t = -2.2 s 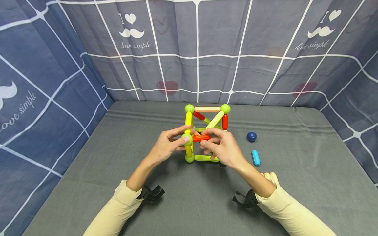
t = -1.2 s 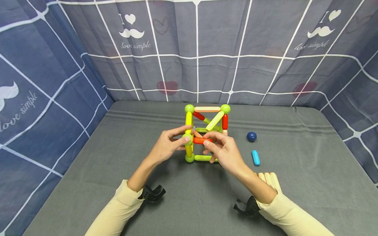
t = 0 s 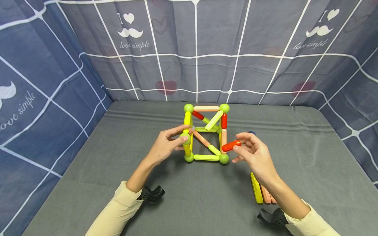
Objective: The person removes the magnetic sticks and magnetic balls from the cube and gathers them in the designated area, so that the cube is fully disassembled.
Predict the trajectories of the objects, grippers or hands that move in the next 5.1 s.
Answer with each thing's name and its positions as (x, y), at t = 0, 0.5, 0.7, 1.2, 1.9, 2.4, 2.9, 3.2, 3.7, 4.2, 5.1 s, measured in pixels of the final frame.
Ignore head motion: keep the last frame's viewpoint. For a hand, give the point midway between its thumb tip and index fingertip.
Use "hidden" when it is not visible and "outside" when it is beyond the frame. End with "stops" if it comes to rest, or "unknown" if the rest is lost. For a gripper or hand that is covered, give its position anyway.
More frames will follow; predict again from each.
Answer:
short red magnetic stick: (231, 146) (261, 147) (262, 154) (261, 157) stops
long light green magnetic stick: (214, 120) (214, 120) (214, 120) (214, 120) (214, 120) (214, 120) (214, 121) (215, 123) (218, 127) (219, 131) (243, 150)
right hand: (233, 143) (259, 143) (260, 148) (258, 151) (258, 155) (252, 145) (216, 119) (208, 123) (212, 130) (216, 130) (241, 145)

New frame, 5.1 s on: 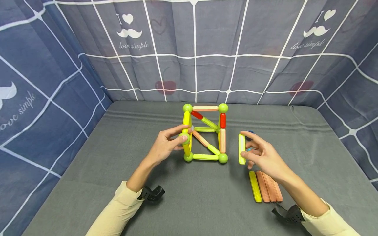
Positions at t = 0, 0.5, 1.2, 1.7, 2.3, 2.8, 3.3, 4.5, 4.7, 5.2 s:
long light green magnetic stick: (242, 149) (269, 167) (280, 178) (281, 183) (279, 184) (289, 188) stops
right hand: (240, 144) (268, 158) (276, 171) (276, 175) (276, 176) (273, 160) (232, 125) (226, 121) stops

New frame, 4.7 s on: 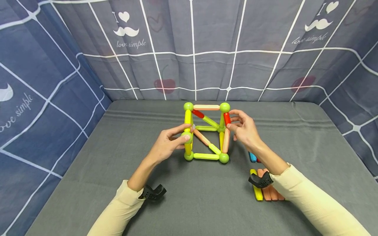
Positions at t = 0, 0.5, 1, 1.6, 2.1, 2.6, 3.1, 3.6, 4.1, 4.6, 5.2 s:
short red magnetic stick: (227, 119) (229, 120) (232, 120) (238, 120) (249, 131) (264, 147) (265, 155) stops
right hand: (227, 119) (229, 119) (231, 118) (237, 117) (248, 129) (262, 146) (263, 154) (262, 150) (236, 140) (225, 142) (224, 140)

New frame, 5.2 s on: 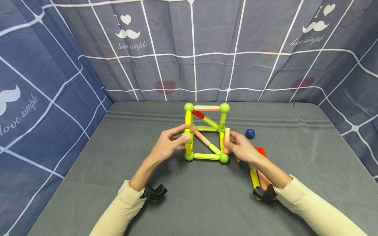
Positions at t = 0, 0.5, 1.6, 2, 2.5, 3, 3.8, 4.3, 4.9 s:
magnetic stick-and-ball cube frame: (207, 132) (207, 132) (207, 132) (207, 132) (207, 132) (207, 133) (207, 135) (206, 137) (203, 141)
long peach magnetic stick: (227, 140) (235, 144) (278, 169) (287, 176) (290, 183) (290, 185) (290, 191) (290, 191) hidden
green magnetic ball: (187, 138) (187, 138) (187, 138) (187, 138) (187, 138) (187, 138) (188, 142) (190, 147) (192, 154)
long yellow magnetic stick: (188, 149) (188, 149) (188, 149) (188, 149) (188, 149) (188, 149) (190, 154) (191, 158) (194, 165)
left hand: (189, 132) (189, 132) (189, 132) (189, 132) (189, 132) (189, 132) (190, 136) (192, 140) (189, 139)
right hand: (224, 140) (232, 141) (273, 161) (280, 168) (283, 174) (285, 176) (279, 167) (238, 159) (227, 159)

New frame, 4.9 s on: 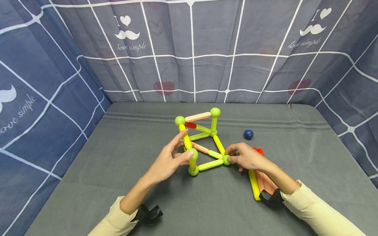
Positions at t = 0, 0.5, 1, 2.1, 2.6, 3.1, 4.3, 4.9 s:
magnetic stick-and-ball cube frame: (203, 142) (202, 141) (200, 141) (196, 147) (200, 148) stops
green magnetic ball: (192, 155) (191, 155) (204, 156) (219, 153) (226, 152) (227, 151) (248, 143) (280, 145)
short red magnetic stick: hidden hidden (195, 153) (205, 158) (212, 157) (214, 155) (233, 143) (269, 145)
long yellow magnetic stick: (193, 166) (192, 166) (203, 167) (215, 164) (221, 163) (223, 159) stops
left hand: (189, 140) (179, 121) (178, 128) (179, 148) (186, 154) stops
right hand: (226, 160) (225, 160) (227, 148) (221, 142) (217, 154) (217, 151) (243, 141) (276, 144)

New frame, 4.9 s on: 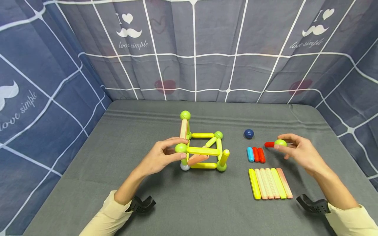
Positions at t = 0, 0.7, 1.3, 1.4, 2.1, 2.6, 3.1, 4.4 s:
green magnetic ball: (281, 145) (277, 154) (275, 150) (274, 150) (265, 135) (259, 134) stops
short red magnetic stick: (270, 145) (269, 151) (267, 156) stops
right hand: (277, 144) (272, 155) (271, 148) (270, 148) (263, 134) (257, 133) (261, 133) (233, 152)

